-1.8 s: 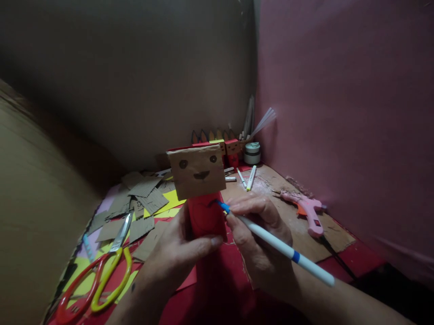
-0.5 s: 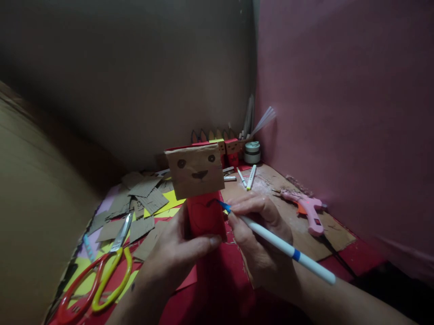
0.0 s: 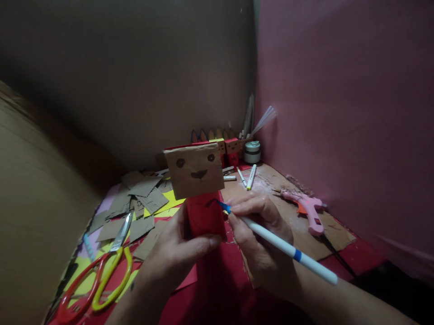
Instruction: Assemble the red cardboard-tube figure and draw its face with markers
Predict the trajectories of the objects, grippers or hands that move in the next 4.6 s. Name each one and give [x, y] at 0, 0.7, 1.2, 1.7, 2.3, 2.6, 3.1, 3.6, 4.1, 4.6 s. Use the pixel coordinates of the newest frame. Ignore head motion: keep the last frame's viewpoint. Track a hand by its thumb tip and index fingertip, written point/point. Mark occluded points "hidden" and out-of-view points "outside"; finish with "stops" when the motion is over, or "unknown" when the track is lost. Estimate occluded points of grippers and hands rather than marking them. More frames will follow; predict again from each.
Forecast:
right hand: [231, 218]/[233, 220] [233, 217]/[235, 220] [233, 218]/[235, 220] [233, 217]/[237, 224] [232, 222]/[236, 228] [233, 221]/[235, 222] [233, 221]/[236, 226] [233, 218]/[236, 225] [231, 218]/[233, 216] [231, 219]/[232, 218]

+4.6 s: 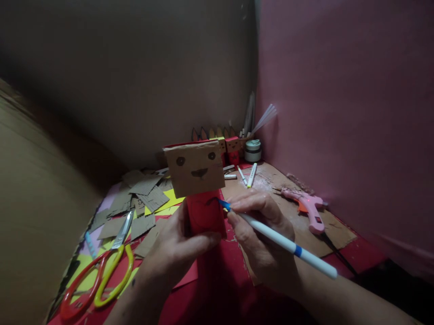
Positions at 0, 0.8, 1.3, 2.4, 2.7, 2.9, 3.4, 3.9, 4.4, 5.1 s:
white marker with blue tip: [278, 237] [276, 245] [280, 245] [274, 253] [274, 252] [272, 253] [275, 250] [277, 250] [272, 252] [271, 249]
left hand: [222, 235]/[214, 212] [225, 234]/[216, 210] [224, 236]/[215, 211] [226, 240]/[220, 201] [228, 238]/[219, 200] [228, 238]/[220, 203] [227, 241]/[220, 200] [223, 241]/[218, 204] [224, 241]/[220, 206] [224, 237]/[219, 210]
right hand: [231, 217]/[233, 216] [229, 224]/[231, 221] [232, 222]/[234, 220] [224, 232]/[226, 229] [224, 231]/[226, 228] [223, 234]/[225, 232] [228, 231]/[229, 228] [229, 228]/[230, 227] [227, 238]/[225, 236] [229, 232]/[224, 236]

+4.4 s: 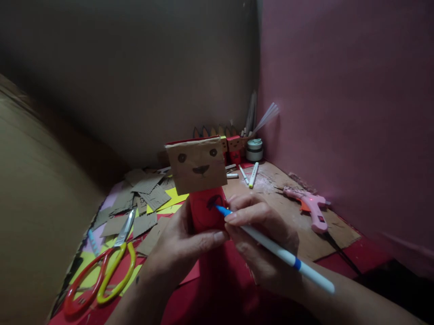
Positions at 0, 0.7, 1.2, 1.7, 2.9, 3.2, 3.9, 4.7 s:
right hand: [230, 234]/[228, 231] [232, 228]/[228, 232] [235, 225]/[229, 225] [235, 224]/[233, 214] [233, 227]/[230, 224] [236, 222]/[233, 219] [237, 220]/[235, 220] [237, 223]/[238, 225]

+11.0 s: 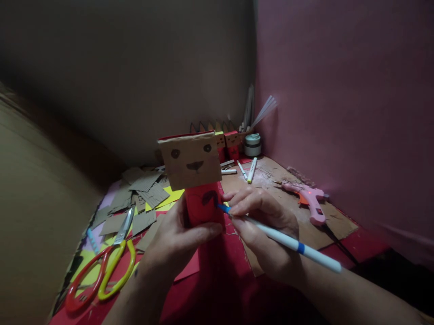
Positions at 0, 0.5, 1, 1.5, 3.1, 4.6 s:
red cardboard figure with drawn face: [197, 181] [196, 182] [196, 182] [196, 182] hidden [147, 178]
white marker with blue tip: [279, 237] [274, 239] [272, 241] [270, 244] [195, 205] [203, 197]
right hand: [235, 218]/[235, 223] [234, 220]/[232, 224] [230, 223]/[227, 224] [227, 223]/[224, 227] [165, 199]/[163, 197] [172, 198]/[174, 197]

